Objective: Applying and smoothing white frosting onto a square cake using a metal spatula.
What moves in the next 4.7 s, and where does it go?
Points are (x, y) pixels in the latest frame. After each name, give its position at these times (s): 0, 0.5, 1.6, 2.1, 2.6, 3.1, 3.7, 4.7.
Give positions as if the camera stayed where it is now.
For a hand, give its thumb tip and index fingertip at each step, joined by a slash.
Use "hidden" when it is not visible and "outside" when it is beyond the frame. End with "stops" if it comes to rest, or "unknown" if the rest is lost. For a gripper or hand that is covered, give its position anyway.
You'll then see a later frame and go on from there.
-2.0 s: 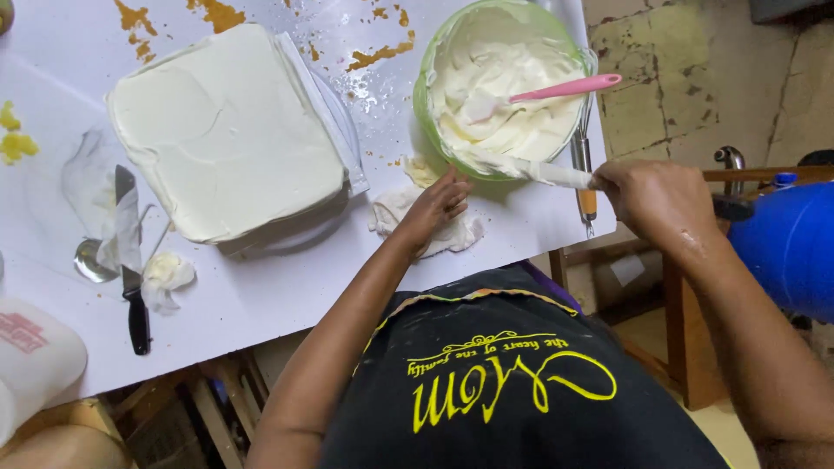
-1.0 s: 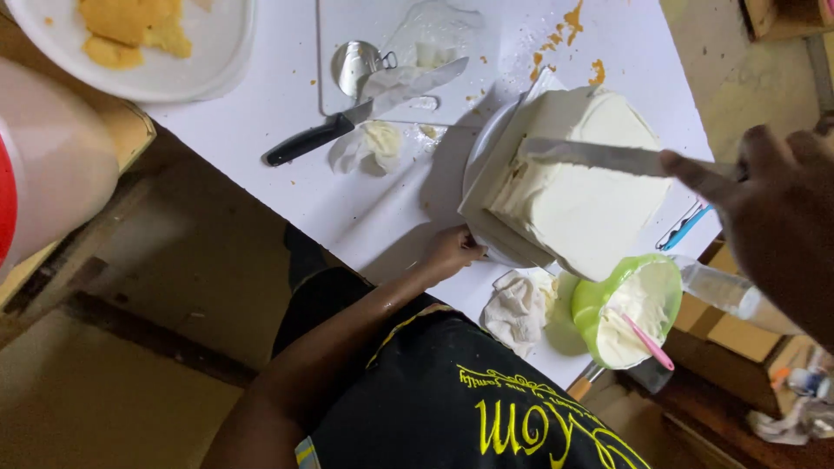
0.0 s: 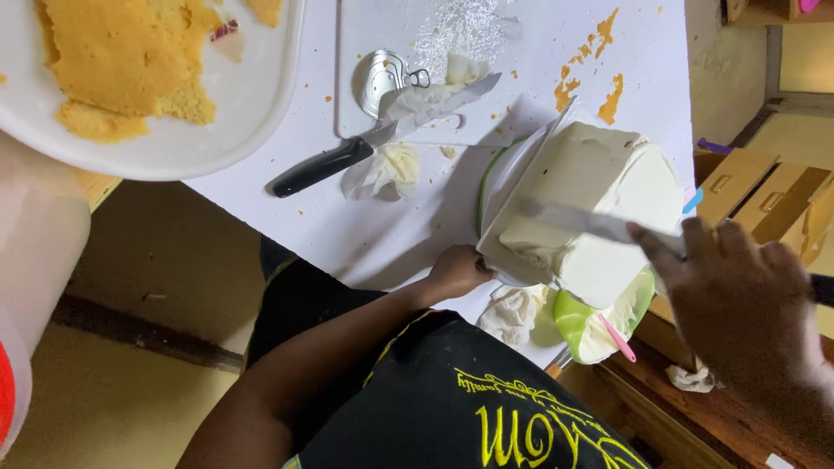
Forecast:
metal icing spatula with black handle: (623, 231) (687, 154) (645, 196) (654, 201) (783, 291) (638, 407) (604, 379) (568, 406)
square white frosted cake on a board: (593, 208) (589, 215) (592, 224) stops
round white and green cake turntable: (512, 206) (511, 206) (522, 193) (517, 189) (510, 203) (510, 203) (510, 203) (506, 194)
left hand: (494, 275)/(484, 270) (495, 277)/(486, 269) (490, 241)/(482, 224) (492, 202)/(484, 195) (545, 301)/(548, 299) (562, 374)/(575, 355) (570, 326)/(563, 318) (500, 286)/(490, 273)
right hand: (676, 261)/(650, 220) (741, 177)/(721, 144) (691, 221)/(676, 190) (691, 229)/(678, 198) (793, 331)/(797, 328) (649, 426)/(644, 428) (606, 384)/(601, 384) (562, 432)/(551, 428)

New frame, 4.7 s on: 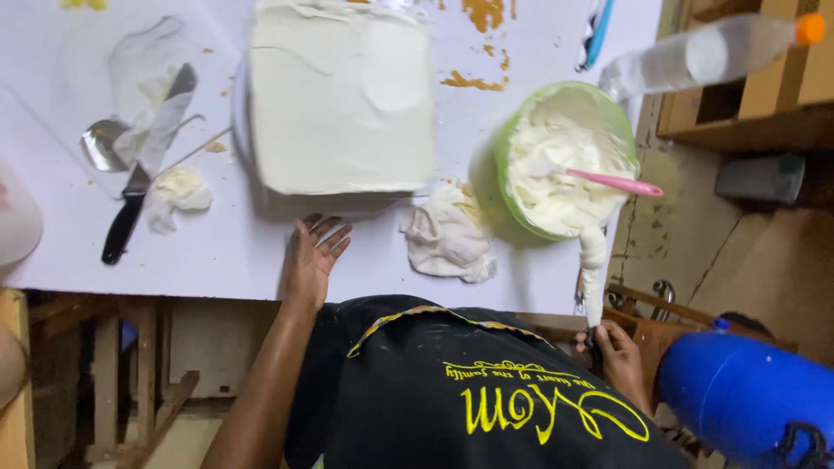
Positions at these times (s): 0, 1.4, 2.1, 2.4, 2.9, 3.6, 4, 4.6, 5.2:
metal icing spatula with black handle: (593, 293) (202, 35) outside (223, 91) (202, 87) (190, 150) (205, 86) (184, 79) (179, 118)
square white frosted cake on a board: (341, 104) (349, 107) (342, 113) (343, 111) (322, 114) (336, 105) (328, 109) (336, 112) (324, 103)
round white and green cake turntable: (326, 137) (352, 141) (347, 141) (346, 131) (333, 133) (345, 141) stops
left hand: (302, 223)/(325, 215) (283, 199)/(293, 185) (258, 182)/(277, 173) (244, 168)/(264, 151) (212, 169)/(259, 169) (222, 181)/(275, 169) (211, 185)/(270, 172) (207, 171)/(263, 158) (193, 172)/(251, 152)
right hand: (598, 328)/(586, 329) (197, 7)/(196, 10) outside (224, 95)/(232, 73) (197, 84)/(210, 66) (182, 131)/(192, 125) (213, 97)/(214, 70) (188, 86)/(193, 58) (177, 111)/(187, 110)

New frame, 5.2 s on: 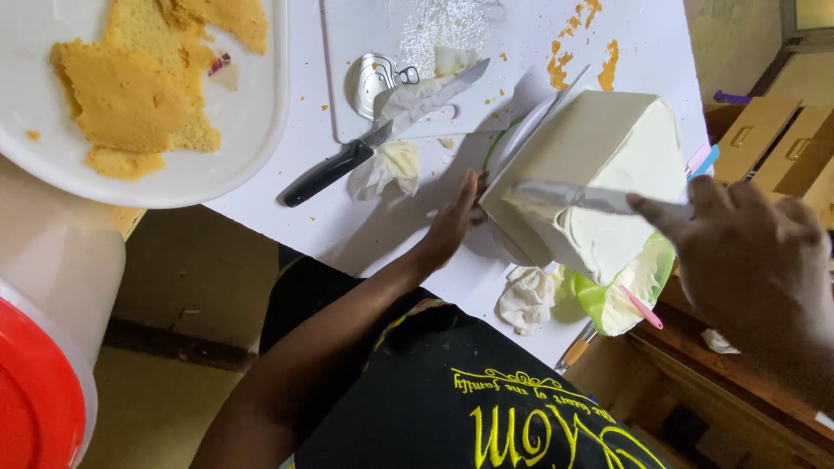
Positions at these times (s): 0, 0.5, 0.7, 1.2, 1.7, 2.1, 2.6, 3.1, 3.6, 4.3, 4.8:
metal icing spatula with black handle: (619, 202) (624, 167) (638, 152) (714, 241) (649, 347) (629, 344) (685, 384) (627, 364) (580, 386) (725, 220) (660, 180)
round white and green cake turntable: (508, 176) (511, 175) (510, 175) (505, 165) (481, 156) (481, 156) (481, 156) (481, 156) (481, 156) (502, 157) (513, 176)
left hand: (467, 178)/(486, 171) (479, 190)/(492, 188) (479, 171)/(496, 166) (469, 191)/(480, 187) (470, 247)/(466, 243) (582, 319)/(569, 315) (600, 312)/(580, 296) (600, 318)/(581, 290) (513, 301)/(507, 295) (463, 186)/(474, 199) (484, 202)/(487, 209)
right hand: (671, 225)/(635, 203) (666, 204)/(649, 166) (690, 176)/(666, 147) (758, 280)/(752, 268) (662, 363)/(657, 369) (638, 355)/(634, 358) (701, 407)/(691, 390) (633, 378)/(630, 369) (579, 412)/(571, 404) (788, 245)/(776, 215) (722, 209)/(700, 166)

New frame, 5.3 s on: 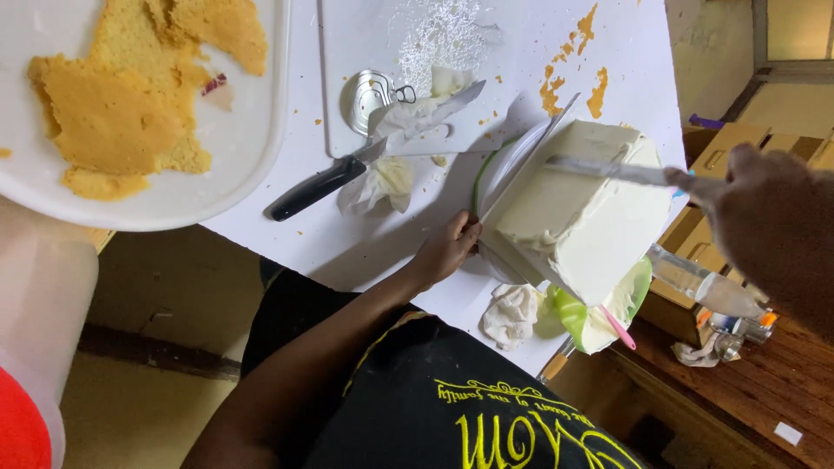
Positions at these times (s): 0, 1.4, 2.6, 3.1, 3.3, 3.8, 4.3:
metal icing spatula with black handle: (652, 176) (630, 178) (625, 194) (615, 221) (645, 184) (639, 181) (662, 164)
round white and green cake turntable: (502, 202) (507, 190) (504, 189) (499, 184) stops
left hand: (479, 226)/(481, 233) (477, 198)/(484, 199) (471, 195)/(484, 190) (460, 230)/(470, 229) (468, 233)/(472, 226) (469, 180)/(480, 172) (465, 235)/(475, 236)
right hand: (699, 194)/(685, 161) (682, 218)/(663, 182) (666, 226)/(648, 193) (662, 253)/(636, 226) (680, 211)/(676, 181) (687, 216)/(663, 178) (692, 207)/(690, 171)

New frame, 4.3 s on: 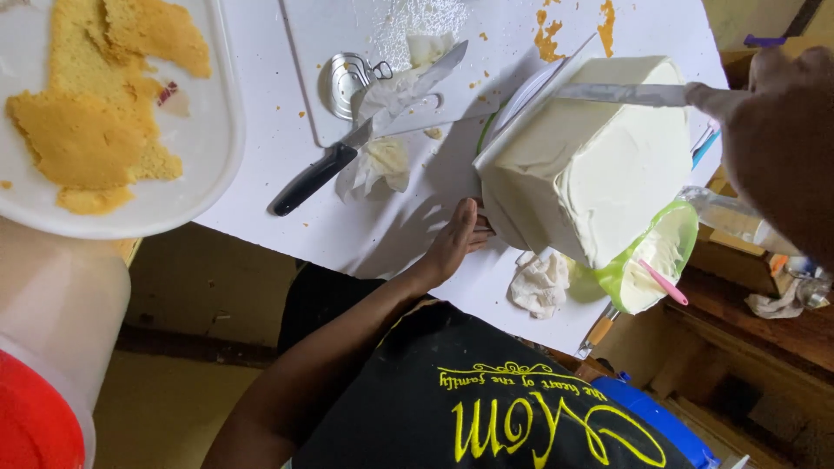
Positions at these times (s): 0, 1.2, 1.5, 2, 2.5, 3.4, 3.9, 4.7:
metal icing spatula with black handle: (667, 95) (670, 106) (626, 137) (635, 238) (720, 322) (639, 315) (582, 342) (609, 384)
square white frosted cake on a board: (589, 159) (593, 165) (591, 171) (604, 164) (608, 178) stops
crumpled white wiping cloth: (540, 281) (540, 281) (540, 281) (540, 281) (540, 281) (581, 314) (612, 335) (591, 317)
left hand: (469, 206)/(485, 206) (476, 210)/(481, 203) (464, 177)/(478, 166) (449, 204)/(467, 191) (530, 301)/(518, 291) (568, 310)/(555, 290) (581, 326)/(573, 309) (536, 275)/(532, 256)
right hand: (706, 138)/(702, 97) (708, 136)/(695, 122) (677, 174)/(662, 151) (668, 254)/(687, 243) (709, 360)/(714, 341) (632, 344)/(615, 344) (592, 366)/(575, 362) (632, 408)/(615, 400)

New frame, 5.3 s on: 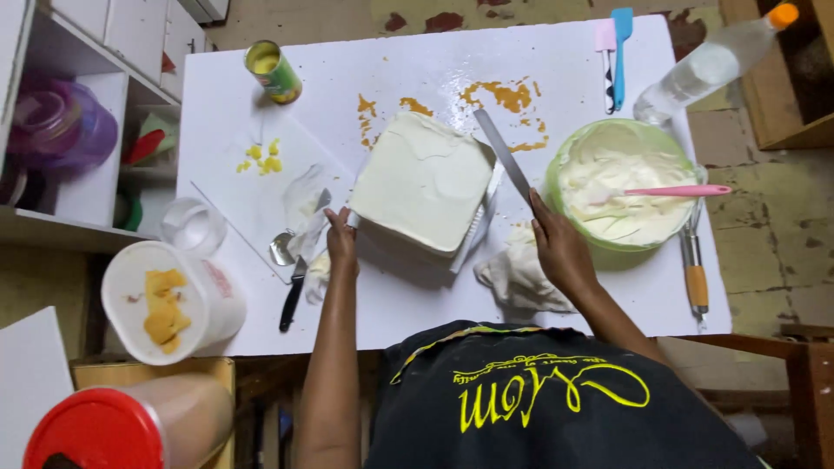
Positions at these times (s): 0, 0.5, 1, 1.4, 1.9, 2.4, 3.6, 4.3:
metal icing spatula with black handle: (519, 180) (500, 176) (437, 251) (518, 160) (498, 158) (443, 206) (736, 260) (519, 262)
left hand: (327, 212)/(346, 209) (343, 240)/(358, 234) (355, 256)/(367, 251) (340, 235)/(348, 233) (346, 240)/(355, 239) (347, 244)/(356, 241) (367, 258)/(394, 256) (356, 267)/(373, 257)
right hand: (532, 225)/(530, 191) (512, 215)/(511, 185) (473, 275)/(457, 248) (523, 207)/(531, 170) (510, 197)/(507, 166) (480, 236)/(461, 208) (803, 309)/(783, 283) (553, 308)/(545, 282)

